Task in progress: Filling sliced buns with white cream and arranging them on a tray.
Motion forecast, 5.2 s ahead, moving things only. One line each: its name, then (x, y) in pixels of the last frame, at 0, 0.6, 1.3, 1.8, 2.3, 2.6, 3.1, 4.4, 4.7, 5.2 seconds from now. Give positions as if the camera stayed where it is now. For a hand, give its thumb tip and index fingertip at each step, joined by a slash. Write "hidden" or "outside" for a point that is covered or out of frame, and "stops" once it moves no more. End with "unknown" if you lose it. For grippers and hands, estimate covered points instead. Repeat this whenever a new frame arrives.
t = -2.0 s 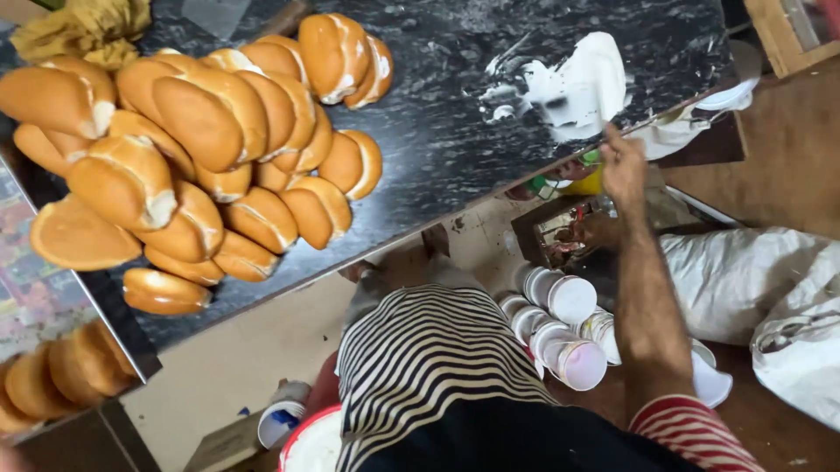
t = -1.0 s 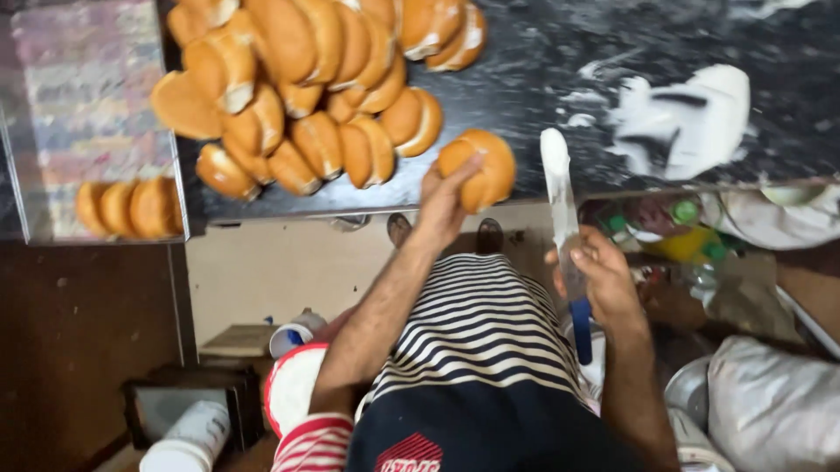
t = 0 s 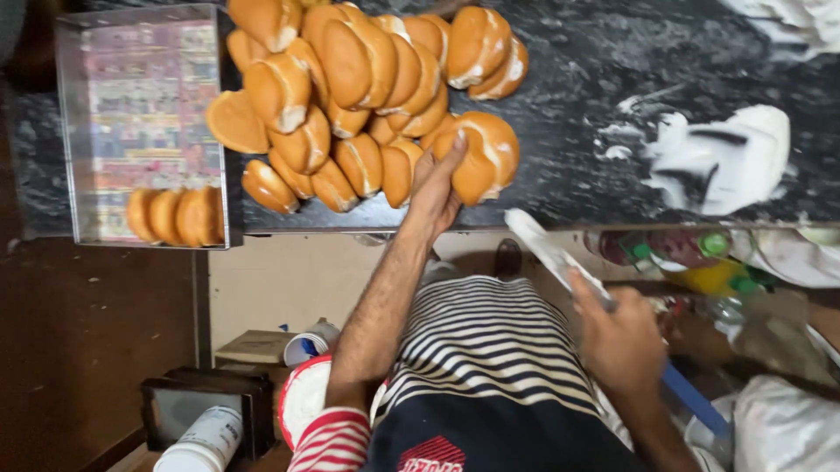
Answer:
blue-handled metal spatula: (606, 302) (649, 250) (657, 253) (706, 232) (639, 274) (659, 217) (575, 256) hidden (695, 216) (701, 225)
sliced golden bun: (478, 157) (375, 99) (358, 97) stops
sliced golden bun: (140, 215) (140, 215) (194, 209) (246, 204) (445, 207) (482, 204) (518, 198) (501, 149) stops
sliced golden bun: (165, 216) (165, 216) (165, 216) (165, 216) (165, 216) (165, 216) (165, 216) (188, 208) (142, 226) (306, 215)
left hand: (462, 141)/(471, 125) (357, 99)/(341, 79) (182, 167)/(168, 156) (209, 214)/(246, 175) (417, 187)/(452, 175) (467, 182)/(484, 175) (511, 192)/(516, 177) (189, 191)/(176, 199) (143, 185)/(169, 174) (261, 210)/(314, 181)
right hand: (581, 308)/(577, 273) (635, 300)/(639, 284) (658, 246)/(667, 242) (684, 245)/(714, 218) (652, 264)/(642, 251) (657, 247)/(671, 219) (578, 267)/(569, 240) (646, 241)/(644, 223) (686, 244)/(708, 226) (686, 232)/(704, 209)

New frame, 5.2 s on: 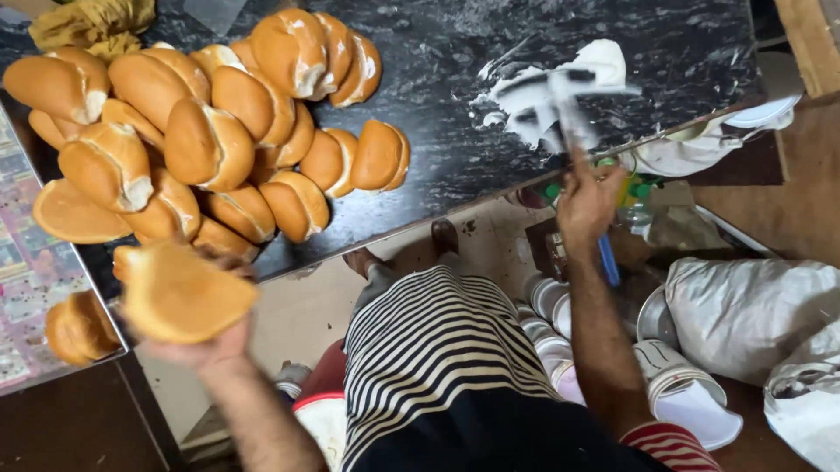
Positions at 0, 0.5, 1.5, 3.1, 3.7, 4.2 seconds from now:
blue-handled metal spatula: (581, 164) (575, 139) (475, 248) (590, 115) (564, 165) (577, 195)
sliced golden bun: (186, 294) (366, 211) (378, 193) (342, 126) stops
sliced golden bun: (75, 330) (75, 330) (75, 330) (67, 313) (173, 290) (387, 229)
left hand: (118, 315)/(176, 258) (336, 212)/(362, 186) (345, 209)/(354, 167) (68, 310)/outside (136, 309)/(138, 257) (356, 215)/(386, 197)
right hand: (572, 174)/(580, 148) (577, 167)/(577, 138) (478, 262)/(454, 235) (594, 118)/(600, 104) (560, 177)/(595, 174) (586, 204)/(572, 196)

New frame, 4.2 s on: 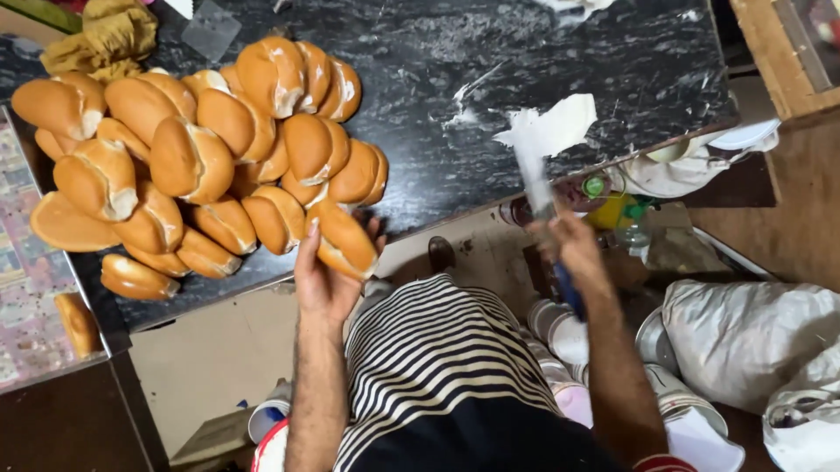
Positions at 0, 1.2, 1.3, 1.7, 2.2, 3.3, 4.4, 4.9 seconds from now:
blue-handled metal spatula: (545, 212) (451, 284) (476, 287) (483, 216) (579, 166) (479, 204) (582, 206) (486, 216)
sliced golden bun: (343, 240) (342, 212) (326, 209) (313, 195) (343, 210) (221, 73) (238, 83) (238, 83)
sliced golden bun: (76, 324) (76, 324) (76, 324) (76, 324) (76, 324) (76, 324) (13, 330) (258, 240)
left hand: (309, 226)/(341, 209) (308, 222)/(335, 195) (296, 216)/(324, 193) (288, 204)/(300, 188) (307, 214)/(332, 192) (239, 71)/(190, 56) outside (246, 261)/(227, 224)
right hand: (552, 221)/(541, 213) (453, 301)/(427, 267) (465, 307)/(447, 276) (493, 249)/(493, 210) (568, 195)/(575, 173) (495, 238)/(487, 203) (582, 211)/(602, 187) (491, 226)/(484, 203)

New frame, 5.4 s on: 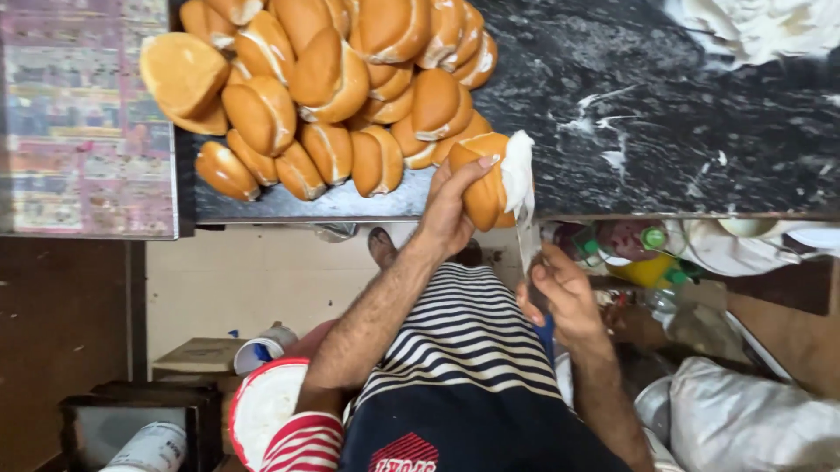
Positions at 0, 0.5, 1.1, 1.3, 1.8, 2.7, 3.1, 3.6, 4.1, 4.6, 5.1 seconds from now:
blue-handled metal spatula: (530, 256) (540, 244) (613, 240) (697, 264) (771, 75) (763, 184) (684, 35) (748, 146) (712, 191) (648, 222) (695, 188)
sliced golden bun: (488, 180) (486, 174) (457, 167) (454, 193) (428, 250) (437, 216) (431, 207) (426, 217) (432, 216) stops
left hand: (481, 160)/(490, 142) (452, 167)/(485, 143) (462, 149)/(453, 131) (435, 165)/(452, 154) (401, 229)/(420, 219) (442, 191)/(440, 190) (429, 184)/(432, 182) (427, 196)/(427, 193) (439, 195)/(437, 194) (439, 193)/(438, 192) (438, 200)/(436, 198)
right hand: (538, 271)/(527, 247) (540, 271)/(530, 229) (599, 277)/(615, 241) (690, 269)/(720, 225) (755, 100)/(788, 70) (741, 211)/(761, 182) (688, 27)/(690, 18) (728, 162)/(765, 130) (695, 222)/(703, 201) (655, 247)/(655, 219) (702, 203)/(710, 218)

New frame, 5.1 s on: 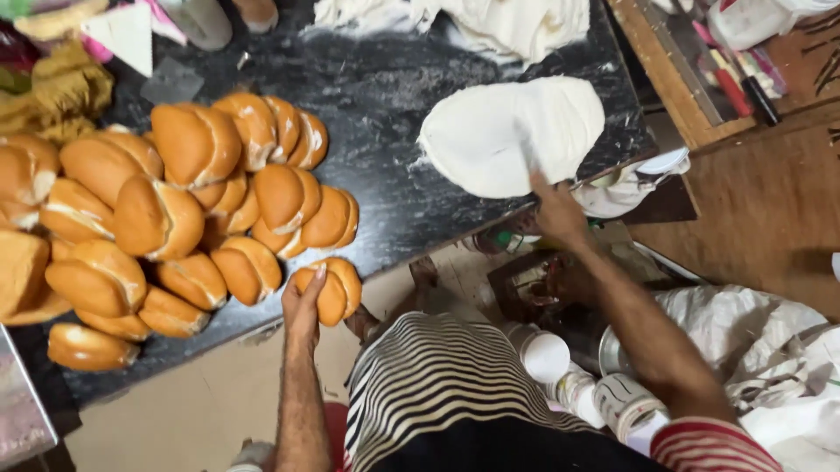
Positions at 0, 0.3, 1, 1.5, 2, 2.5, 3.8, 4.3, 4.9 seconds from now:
blue-handled metal spatula: (534, 173) (618, 163) (598, 173) (546, 171) (548, 186) (545, 162) (488, 184) (512, 196) (503, 213)
right hand: (543, 185)/(557, 192) (617, 185)/(619, 177) (591, 195)/(590, 166) (542, 183)/(541, 187) (554, 203)/(539, 179) (538, 180)/(536, 164) (485, 198)/(486, 201) (508, 211)/(506, 187) (509, 220)/(498, 226)

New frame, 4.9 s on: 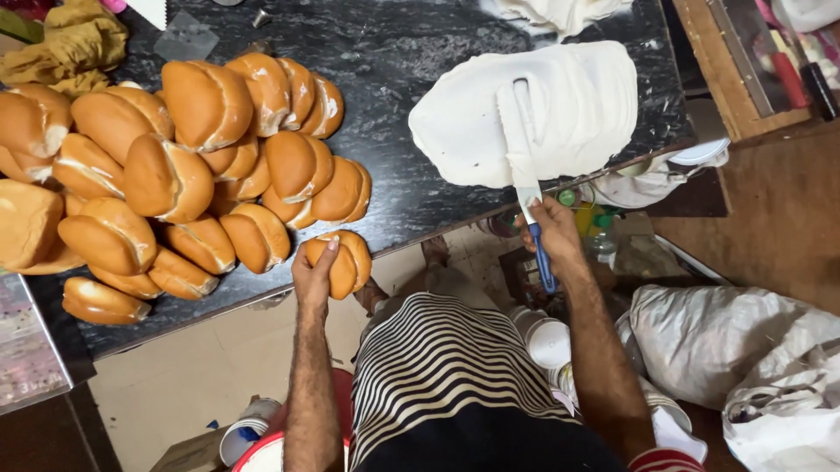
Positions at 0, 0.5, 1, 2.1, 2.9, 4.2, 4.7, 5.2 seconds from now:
blue-handled metal spatula: (528, 194) (552, 184) (560, 181) (530, 166) (530, 166) (468, 223) (558, 177) (583, 176)
right hand: (534, 202)/(522, 207) (529, 219)/(523, 207) (541, 204)/(533, 213) (467, 202)/(517, 174) (478, 248)/(475, 225) (470, 236)/(481, 210) (559, 209)/(562, 174) (560, 206)/(562, 170)

